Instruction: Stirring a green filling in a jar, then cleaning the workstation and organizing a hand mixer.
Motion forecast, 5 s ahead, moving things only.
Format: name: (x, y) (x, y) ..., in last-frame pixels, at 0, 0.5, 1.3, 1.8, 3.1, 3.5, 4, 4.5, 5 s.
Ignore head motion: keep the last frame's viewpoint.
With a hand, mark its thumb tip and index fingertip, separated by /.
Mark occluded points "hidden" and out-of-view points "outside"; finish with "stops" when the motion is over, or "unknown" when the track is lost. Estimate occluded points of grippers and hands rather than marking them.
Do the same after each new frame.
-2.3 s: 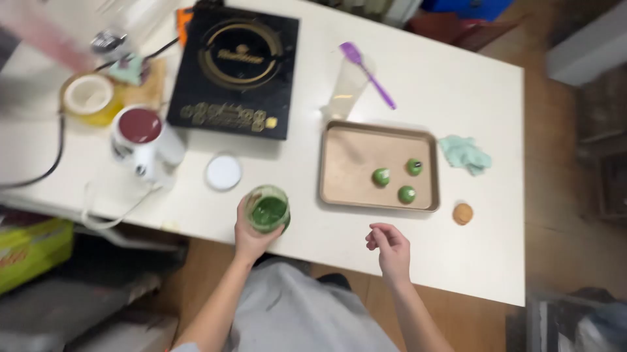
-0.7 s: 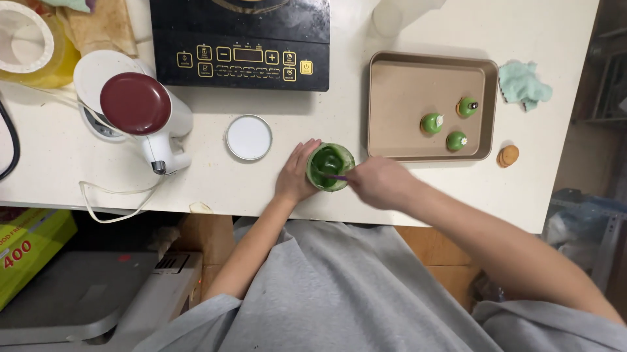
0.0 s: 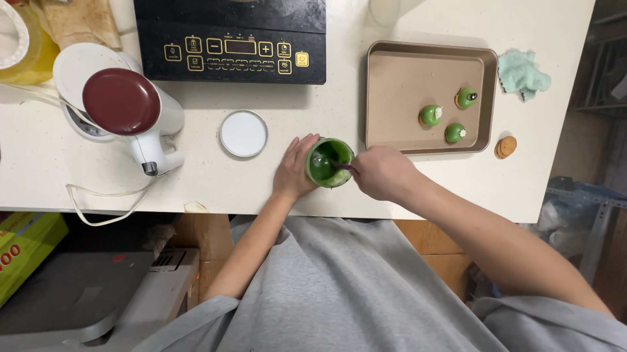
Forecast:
right hand: (357, 170)/(367, 176) (365, 178)/(379, 185) (345, 168)/(357, 172) (360, 160)/(374, 169) (354, 171)/(369, 175) (358, 174)/(377, 181) (363, 165)/(374, 172) (367, 178)/(378, 182) (343, 170)/(357, 176)

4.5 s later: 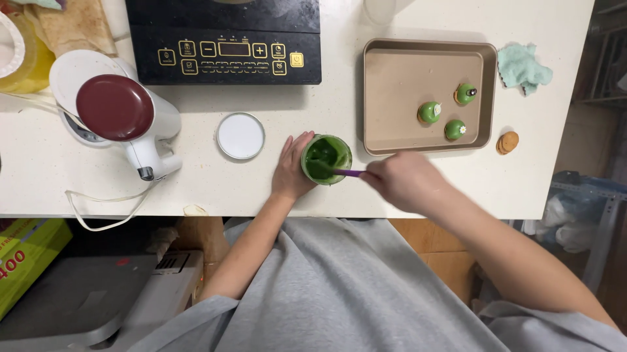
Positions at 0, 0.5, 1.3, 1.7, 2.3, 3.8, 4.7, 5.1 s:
purple silicone spatula: (351, 173) (333, 167) (347, 151) (336, 165) (362, 165) (368, 154) (364, 166) (354, 143)
right hand: (364, 177)/(375, 181) (340, 169)/(355, 175) (358, 159)/(366, 160) (342, 165)/(359, 170) (374, 174)/(389, 179) (376, 155)/(396, 168) (374, 175)/(389, 174) (379, 154)/(382, 147)

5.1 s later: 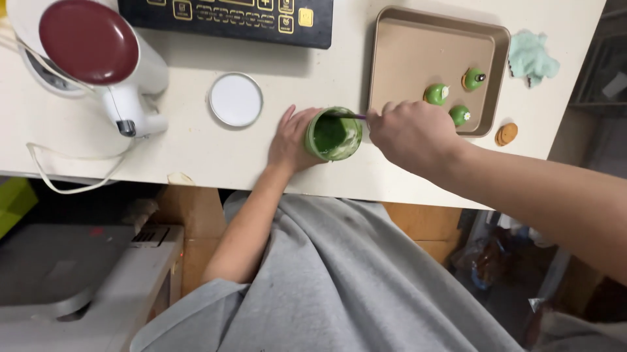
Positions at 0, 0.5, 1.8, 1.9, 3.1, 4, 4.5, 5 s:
glass jar of green filling: (334, 134) (335, 135) (329, 139) (328, 140) (327, 138) (327, 134) (323, 136) (320, 132)
purple silicone spatula: (360, 116) (365, 123) (351, 144) (344, 146) (331, 144) (334, 130) (334, 134) (329, 130)
right hand: (386, 129)/(389, 123) (389, 135)/(390, 127) (367, 156)/(368, 162) (358, 159)/(365, 167) (353, 159)/(353, 163) (338, 133)/(356, 142) (338, 135)/(356, 143) (336, 131)/(350, 138)

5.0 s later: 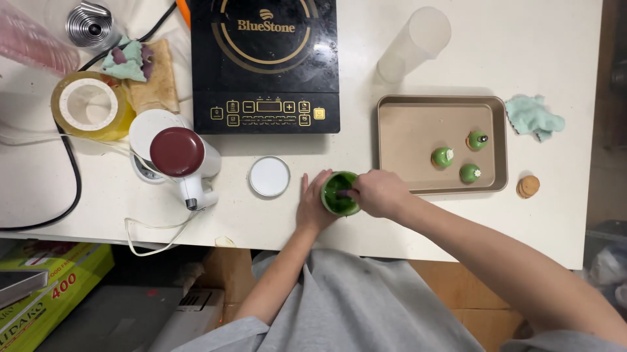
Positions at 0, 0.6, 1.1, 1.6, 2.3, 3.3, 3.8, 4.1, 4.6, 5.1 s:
purple silicone spatula: (346, 194) (364, 196) (357, 193) (369, 197) (359, 204) (365, 199) (372, 200) (375, 199) (361, 202) (370, 206)
left hand: (349, 207)/(331, 175) (353, 210)/(332, 173) (351, 209)/(333, 173) (358, 227)/(338, 170) (359, 217)/(348, 175) (351, 217)/(341, 177) stops
right hand: (352, 193)/(364, 198) (384, 203)/(386, 207) (373, 206)/(377, 208) (390, 213)/(378, 203) (351, 205)/(355, 209) (359, 193)/(367, 202) (373, 194)/(372, 198) (373, 191)/(371, 196) (358, 198)/(357, 202) (374, 202)/(371, 207)

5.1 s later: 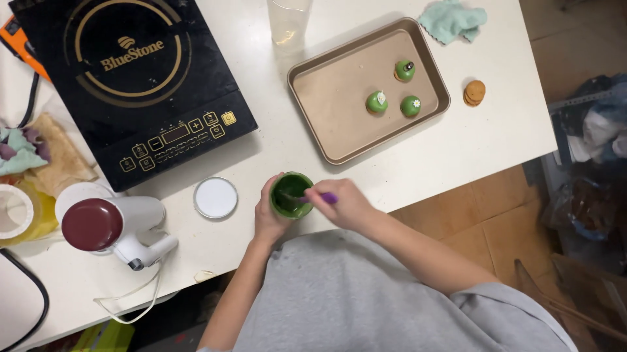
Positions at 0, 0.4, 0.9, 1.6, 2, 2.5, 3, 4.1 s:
glass jar of green filling: (291, 196) (287, 197) (287, 203) (288, 199) (286, 195) (286, 197) (287, 200) (281, 204)
left hand: (305, 207)/(276, 175) (298, 214)/(280, 174) (302, 222)/(263, 185) (308, 211)/(271, 179) (294, 216)/(268, 172) (297, 214)/(273, 176) (292, 213)/(283, 174) (296, 215)/(275, 175)
right hand: (309, 194)/(310, 198) (298, 205)/(300, 207) (308, 201)/(312, 205) (299, 199)/(302, 202) (304, 189)/(305, 195) (312, 182)/(309, 194) (305, 190)/(306, 200) (314, 195)/(311, 206)

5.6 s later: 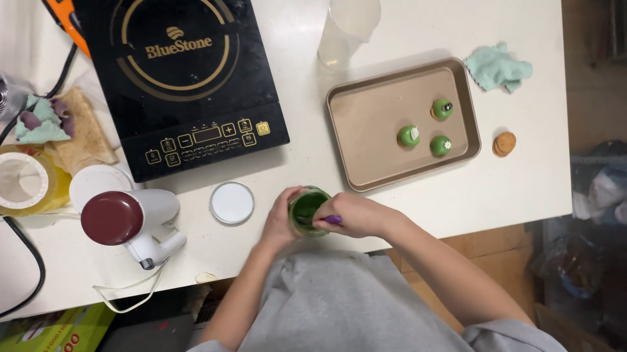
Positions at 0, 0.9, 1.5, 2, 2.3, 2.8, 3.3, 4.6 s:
glass jar of green filling: (310, 210) (308, 207) (311, 203) (312, 202) (313, 201) (312, 202) (314, 203) (299, 220)
purple silicone spatula: (321, 220) (329, 220) (351, 246) (366, 227) (363, 222) (386, 232) (349, 242) (428, 74)
left hand: (316, 225)/(296, 185) (312, 232)/(290, 182) (322, 215)/(292, 184) (325, 215)/(294, 185) (326, 214)/(295, 184) (325, 212)/(292, 184) (325, 215)/(293, 185) (311, 230)/(282, 201)
right hand: (317, 229)/(323, 226) (336, 228)/(334, 225) (369, 271)/(359, 259) (389, 234)/(382, 233) (389, 220)/(376, 220) (416, 236)/(402, 232) (370, 271)/(360, 256) (448, 114)/(439, 88)

